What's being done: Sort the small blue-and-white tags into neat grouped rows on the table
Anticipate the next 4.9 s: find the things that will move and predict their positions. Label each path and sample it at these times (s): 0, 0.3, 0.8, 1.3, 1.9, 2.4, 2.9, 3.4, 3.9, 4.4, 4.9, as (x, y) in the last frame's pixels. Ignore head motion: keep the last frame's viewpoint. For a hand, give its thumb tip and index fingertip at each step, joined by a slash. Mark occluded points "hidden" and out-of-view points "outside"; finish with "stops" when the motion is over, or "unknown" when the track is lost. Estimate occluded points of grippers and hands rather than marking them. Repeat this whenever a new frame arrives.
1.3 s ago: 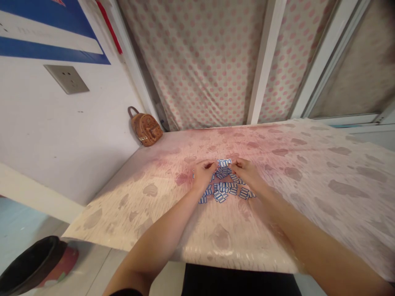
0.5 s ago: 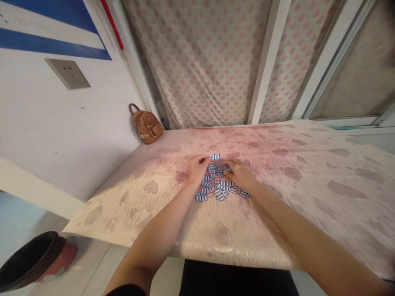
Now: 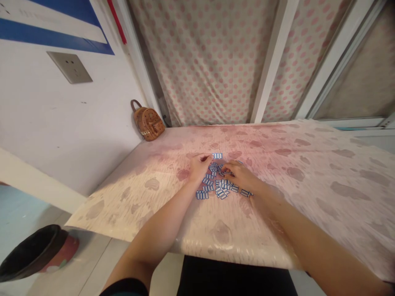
stack of blue-and-white tags: (217, 155) (217, 156) (218, 158) (219, 157) (219, 158) (220, 158) (226, 160) (228, 160) (227, 159) (229, 158) (230, 158)
left hand: (213, 156)/(214, 157) (213, 156)/(214, 157) (214, 157)/(215, 158) (214, 157)/(216, 158) (215, 158)/(216, 159) (214, 158)/(216, 159) (222, 160)/(223, 161) (224, 161)/(226, 162) (224, 160)/(225, 161) (227, 157)/(228, 159) (227, 158)/(227, 159)
right hand: (226, 174)/(222, 173) (227, 179)/(225, 176) (229, 185)/(227, 182) (239, 186)/(238, 183) (238, 185)/(238, 182) (233, 173)/(232, 174) (234, 161)/(236, 166) (232, 161)/(236, 167) (232, 161)/(235, 160) stops

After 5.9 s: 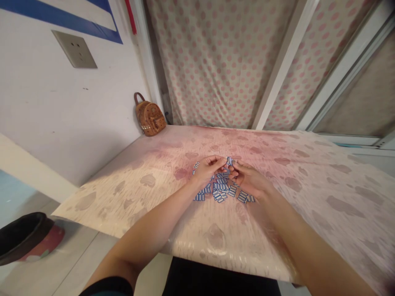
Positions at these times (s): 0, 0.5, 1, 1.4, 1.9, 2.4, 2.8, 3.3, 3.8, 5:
stack of blue-and-white tags: (230, 161) (229, 161) (231, 163) (231, 163) (229, 161) (229, 162) (224, 160) stops
left hand: (227, 160)/(227, 162) (228, 162)/(229, 156) (230, 164)/(230, 160) (232, 166)/(230, 162) (227, 160)/(227, 161) (227, 162)/(226, 164) (220, 159)/(220, 163) (217, 158)/(217, 161) stops
right hand: (231, 163)/(235, 166) (232, 165)/(231, 165) (230, 166)/(230, 167) (229, 166)/(230, 167) (232, 161)/(234, 166) (231, 162)/(232, 166) (230, 176)/(231, 178) (231, 184)/(228, 182) (219, 189)/(218, 184) (222, 190)/(220, 187)

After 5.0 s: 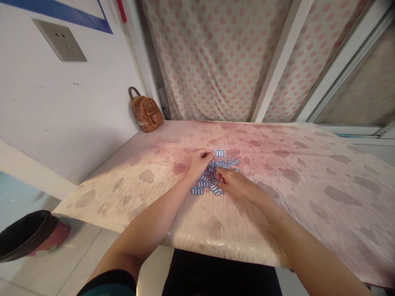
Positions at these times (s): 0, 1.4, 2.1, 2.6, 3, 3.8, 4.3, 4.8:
stack of blue-and-white tags: (220, 154) (223, 158) (225, 161) (226, 158) (225, 157) (220, 153) stops
left hand: (215, 153)/(215, 155) (219, 157)/(219, 160) (226, 160)/(225, 164) (223, 157)/(222, 160) (220, 155)/(220, 158) (215, 153)/(216, 156) stops
right hand: (221, 183)/(219, 181) (232, 161)/(232, 167) (230, 161)/(235, 169) (228, 164)/(225, 155) (229, 162)/(226, 155) (222, 173)/(218, 174) (228, 159)/(225, 158) (233, 156)/(234, 152)

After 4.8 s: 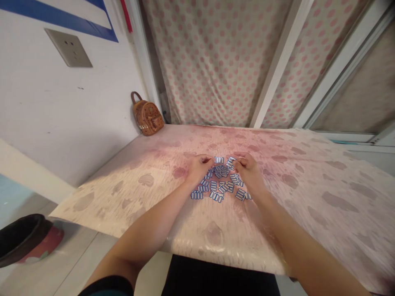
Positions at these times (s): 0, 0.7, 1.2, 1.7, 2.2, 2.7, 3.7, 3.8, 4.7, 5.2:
stack of blue-and-white tags: (219, 160) (223, 161) (224, 161) (226, 161) (228, 163) (225, 162) (202, 141) (200, 141) stops
left hand: (214, 160)/(215, 162) (219, 160)/(220, 163) (221, 161)/(222, 163) (222, 161)/(223, 163) (224, 162)/(225, 164) (222, 161)/(221, 162) (199, 141)/(196, 142) (197, 141)/(194, 141) (208, 150)/(192, 164) unknown
right hand: (232, 161)/(234, 157) (229, 162)/(232, 166) (228, 163)/(230, 167) (233, 155)/(230, 160) (231, 157)/(229, 164) (225, 163)/(228, 169) (230, 162)/(227, 166) (229, 163)/(226, 167) (244, 155)/(241, 162) (243, 157)/(241, 162)

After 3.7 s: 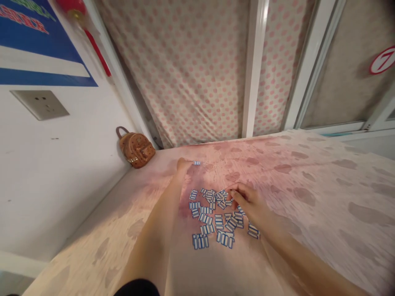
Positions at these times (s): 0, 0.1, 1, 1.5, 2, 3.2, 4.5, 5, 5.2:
stack of blue-and-white tags: hidden hidden hidden hidden hidden (225, 202) (226, 193) stops
left hand: (194, 163)/(191, 165) (192, 164)/(189, 165) (197, 196)/(179, 221) unknown
right hand: (230, 191)/(229, 195) (230, 192)/(228, 196) (244, 178)/(243, 186) (244, 178)/(243, 184) (241, 182)/(240, 188) (228, 194)/(230, 199) (235, 191)/(235, 191) stops

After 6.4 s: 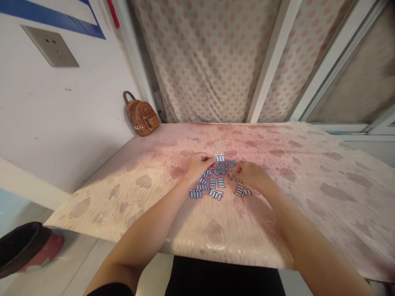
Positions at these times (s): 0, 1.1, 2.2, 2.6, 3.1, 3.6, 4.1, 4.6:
blue-and-white tag: hidden hidden hidden hidden (239, 182) (236, 182) (230, 161) (228, 158)
left hand: (216, 158)/(216, 160) (215, 161)/(217, 163) (222, 164)/(223, 167) (220, 162)/(220, 164) (217, 160)/(217, 162) stops
right hand: (233, 173)/(238, 174) (232, 161)/(227, 164) (227, 164)/(232, 170) (226, 167)/(221, 156) (237, 172)/(240, 174) (239, 179)/(237, 180) (231, 158)/(235, 160) (227, 159)/(233, 163)

